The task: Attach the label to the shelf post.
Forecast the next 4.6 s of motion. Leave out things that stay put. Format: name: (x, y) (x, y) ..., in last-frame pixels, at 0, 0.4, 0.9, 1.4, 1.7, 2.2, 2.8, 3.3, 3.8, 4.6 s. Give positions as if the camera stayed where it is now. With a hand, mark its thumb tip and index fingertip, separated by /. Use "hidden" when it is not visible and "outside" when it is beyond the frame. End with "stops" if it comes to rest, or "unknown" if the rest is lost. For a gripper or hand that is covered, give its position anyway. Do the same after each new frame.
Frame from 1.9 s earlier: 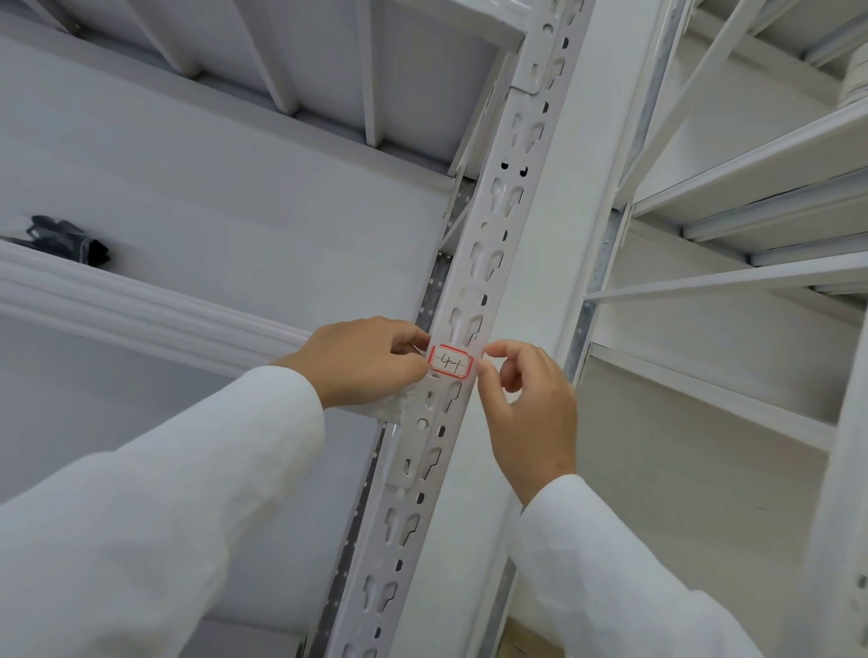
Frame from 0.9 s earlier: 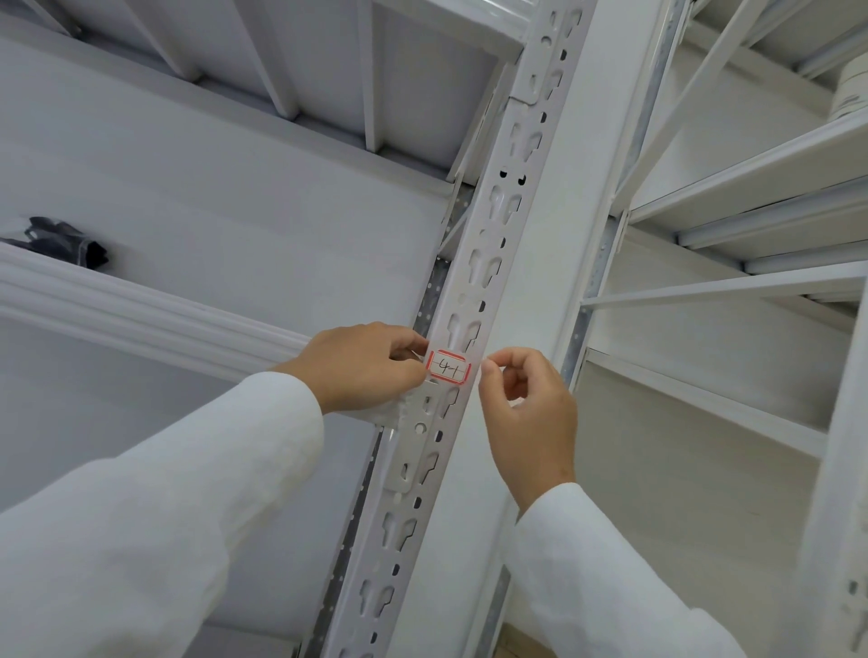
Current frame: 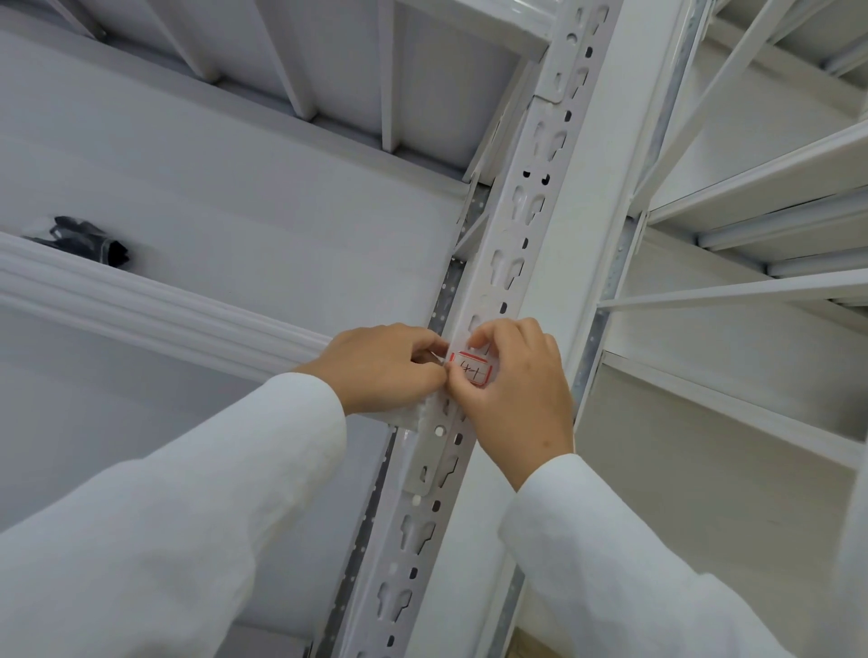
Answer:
small white label with red border: (471, 368) (471, 368) (472, 367) (461, 365) (454, 362) (462, 368) stops
right hand: (451, 356)/(469, 342) (456, 359)/(472, 344) (463, 361)/(475, 355) (454, 347)/(454, 356) (454, 347)/(458, 358) (455, 353)/(458, 361) (459, 352)/(467, 368) (453, 354)/(456, 360) (454, 358)/(461, 368) (453, 353)/(462, 366)

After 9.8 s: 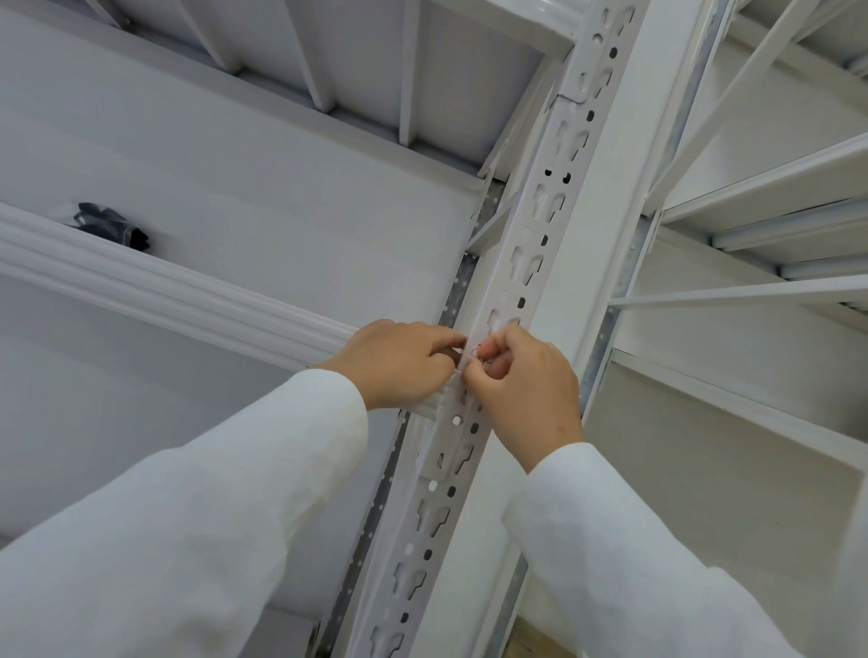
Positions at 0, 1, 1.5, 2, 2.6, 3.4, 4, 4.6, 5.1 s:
left hand: (444, 349)/(479, 333) (442, 350)/(466, 351) (443, 357)/(464, 354) (444, 356)/(479, 336) (443, 355)/(479, 335) (442, 356)/(474, 342) (446, 354)/(474, 332) (446, 356)/(476, 334) (448, 357)/(477, 343)

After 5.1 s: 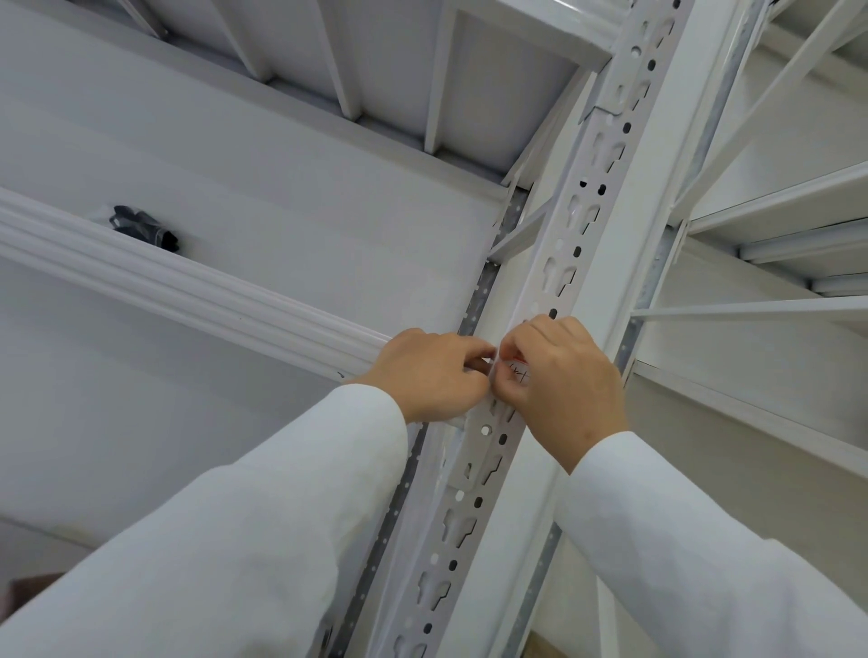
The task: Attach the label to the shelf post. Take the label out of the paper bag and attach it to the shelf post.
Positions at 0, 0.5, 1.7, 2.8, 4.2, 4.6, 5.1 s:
left hand: (479, 367)/(506, 353) (477, 367)/(500, 352) (476, 369)/(500, 356) (502, 368)/(512, 353) (78, 608)/(98, 602) (247, 516)/(197, 543) (528, 377)/(514, 346)
right hand: (505, 359)/(513, 360) (508, 365)/(517, 364) (515, 360)/(514, 375) (559, 375)/(555, 384) (199, 583)/(190, 593) (260, 505)/(278, 525) (566, 392)/(568, 388)

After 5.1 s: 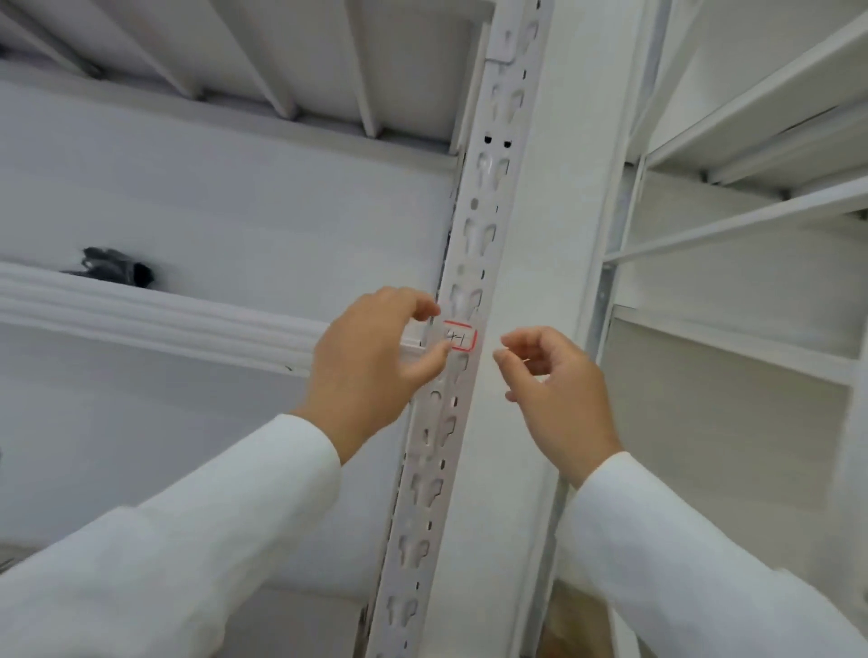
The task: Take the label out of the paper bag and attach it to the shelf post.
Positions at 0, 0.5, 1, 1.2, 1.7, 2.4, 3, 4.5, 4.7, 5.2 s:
left hand: (450, 337)/(439, 311) (463, 346)/(452, 338) (457, 351)/(453, 336) (467, 338)/(454, 339) (448, 331)/(440, 350) (472, 337)/(448, 347) (473, 327)/(454, 327) (461, 349)/(446, 351) (449, 354)/(440, 362) (437, 361)/(474, 356)
right hand: (498, 346)/(498, 341) (456, 357)/(440, 349) (455, 357)/(439, 358) (455, 359)/(442, 363) (453, 357)/(444, 370) (454, 354)/(449, 371) (457, 360)/(461, 378) (461, 355)/(449, 362) stops

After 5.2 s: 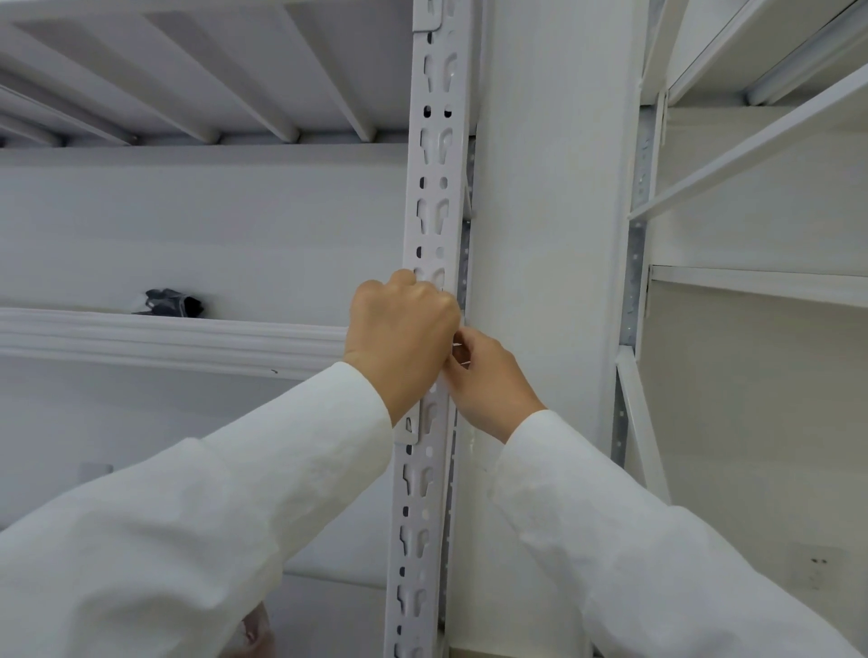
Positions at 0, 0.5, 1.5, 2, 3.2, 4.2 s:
left hand: (406, 347)/(421, 336) (429, 303)/(428, 321) (431, 302)/(423, 313) (361, 282)/(373, 286) (377, 277)/(379, 306) (377, 277)/(374, 310)
right hand: (435, 339)/(430, 350) (438, 342)/(432, 353) (432, 333)/(430, 349) (441, 334)/(461, 309) (421, 318)/(429, 318) (423, 310)/(437, 306)

